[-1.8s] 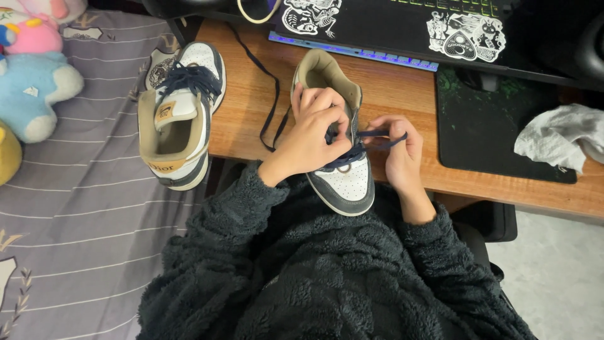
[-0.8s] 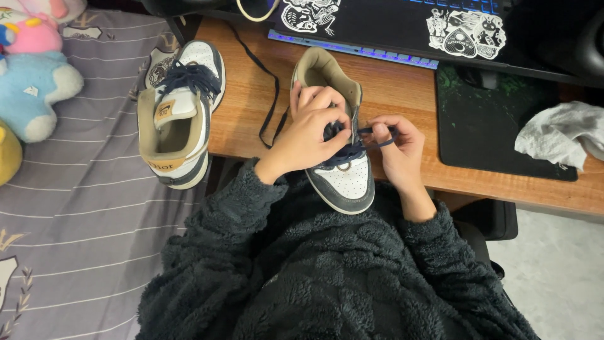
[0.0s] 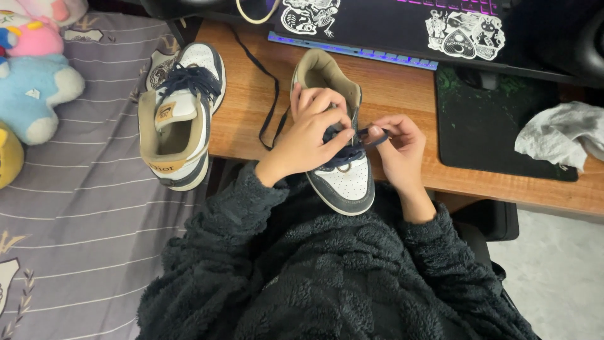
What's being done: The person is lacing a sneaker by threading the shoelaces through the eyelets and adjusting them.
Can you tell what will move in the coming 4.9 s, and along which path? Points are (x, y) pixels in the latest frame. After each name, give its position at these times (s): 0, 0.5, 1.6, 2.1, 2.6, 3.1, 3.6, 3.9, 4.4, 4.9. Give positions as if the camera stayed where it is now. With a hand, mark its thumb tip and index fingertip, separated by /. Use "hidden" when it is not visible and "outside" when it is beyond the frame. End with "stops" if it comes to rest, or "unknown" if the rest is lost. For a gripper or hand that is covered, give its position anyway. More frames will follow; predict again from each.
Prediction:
left hand: (352, 133)/(342, 132) (344, 127)/(335, 131) (351, 148)/(342, 143) (357, 151)/(350, 149) (356, 149)/(353, 147) (350, 135)/(340, 127) (348, 135)/(339, 136) (342, 134)/(336, 137) (351, 135)/(342, 136) (343, 126)/(335, 136)
right hand: (371, 127)/(375, 122) (373, 127)/(376, 126) (366, 141)/(372, 135) (367, 133)/(377, 137) (360, 140)/(364, 137) (375, 127)/(379, 126) (375, 129)/(381, 127) (366, 131)/(376, 128) (364, 127)/(376, 127) (359, 132)/(363, 129)

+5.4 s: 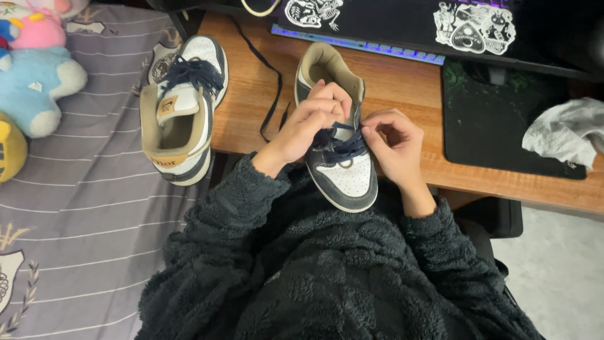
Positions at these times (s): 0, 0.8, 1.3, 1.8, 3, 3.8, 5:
left hand: (338, 117)/(330, 132) (344, 143)/(340, 129) (339, 145)/(330, 140) (344, 144)/(331, 145) (324, 151)/(305, 169) (345, 166)/(333, 177) (294, 161)/(304, 167)
right hand: (364, 127)/(367, 121) outside/(600, 103) (534, 89)/(500, 129) (538, 78)/(505, 121) (366, 161)/(354, 170) (350, 172)/(350, 184) (511, 102)/(505, 134)

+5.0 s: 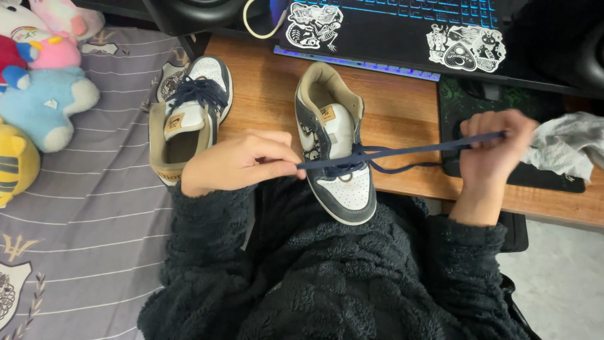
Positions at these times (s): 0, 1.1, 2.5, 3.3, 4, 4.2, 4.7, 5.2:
left hand: (295, 171)/(305, 177) (308, 159)/(318, 164) (326, 163)/(327, 157) (329, 160)/(323, 159) (322, 159)/(316, 161) stops
right hand: (505, 113)/(501, 144) (332, 159)/(327, 155) (331, 158)/(331, 155) (337, 153)/(339, 148) (353, 144)/(354, 139) (382, 132)/(383, 127) (334, 154)/(337, 146) (380, 131)/(385, 137)

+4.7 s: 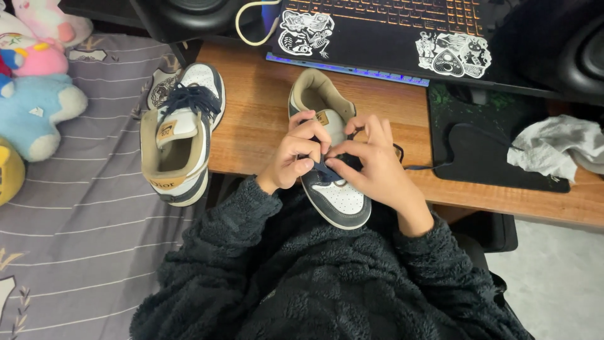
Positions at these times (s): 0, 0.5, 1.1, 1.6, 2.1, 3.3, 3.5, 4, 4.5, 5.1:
left hand: (315, 163)/(309, 168) (315, 165)/(307, 168) (310, 165)/(303, 167) (306, 163)/(298, 168) (299, 163)/(294, 169) (298, 156)/(297, 162) (300, 157)/(297, 162) (301, 160)/(297, 166) (295, 158)/(296, 161) (297, 158)/(289, 162)
right hand: (328, 162)/(331, 154) (372, 138)/(378, 145) (327, 160)/(331, 159) (363, 142)/(370, 146) (327, 160)/(327, 159) (377, 136)/(374, 145) (359, 146)/(354, 124) (331, 157)/(335, 158) (409, 115)/(409, 118) (344, 149)/(330, 156)

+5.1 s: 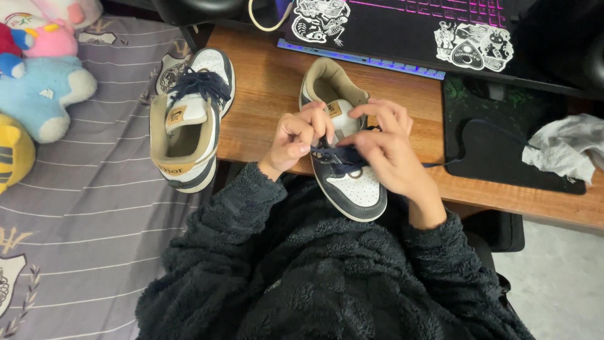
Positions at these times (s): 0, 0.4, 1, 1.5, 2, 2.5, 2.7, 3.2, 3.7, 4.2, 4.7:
white and dark gray sneaker: (343, 140) (343, 139) (347, 139) (346, 140) (346, 139) (345, 141) (330, 139) stops
navy shoelace: (346, 156) (350, 156) (353, 159) (357, 158) (361, 156) (360, 159) (339, 158) (344, 157) (353, 158) (350, 164) (348, 161)
left hand: (308, 149)/(299, 153) (308, 152)/(300, 154) (328, 166)/(324, 167) (337, 158)/(325, 157) (344, 152)/(352, 150) (341, 152)/(338, 151) (322, 137)/(318, 146) (335, 146)/(328, 150) (349, 156)/(354, 159) (364, 173)/(367, 167) (336, 154)/(331, 160)
right hand: (357, 141)/(342, 149) (374, 135)/(357, 123) (367, 139)/(360, 135) (431, 109)/(417, 110) (480, 96)/(470, 99) (584, 135)/(567, 150) (571, 147)/(573, 149) outside/(584, 151) (499, 122)/(495, 103) (364, 164)/(365, 184) (457, 158)/(441, 171)

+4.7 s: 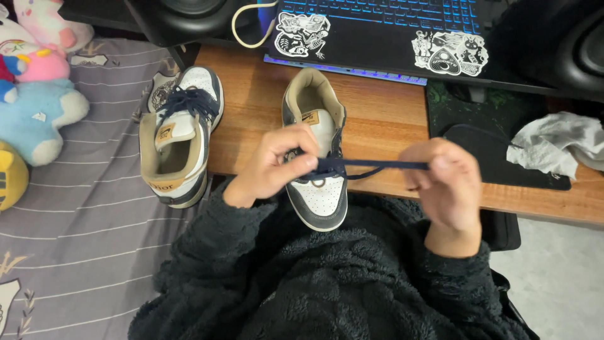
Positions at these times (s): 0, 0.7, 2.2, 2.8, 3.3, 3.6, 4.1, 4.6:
left hand: (320, 161)/(316, 167) (258, 125)/(260, 139) (317, 142)/(323, 143) (331, 144)/(329, 139) (332, 145)/(330, 140) (331, 140)/(328, 138) (323, 138)/(318, 138) (330, 137)/(328, 138)
right hand: (435, 159)/(423, 173) outside/(582, 195) (351, 135)/(359, 134) (352, 132)/(364, 132) (345, 136)/(356, 135) (341, 136)/(347, 132) (362, 128)/(347, 134) (381, 127)/(348, 131)

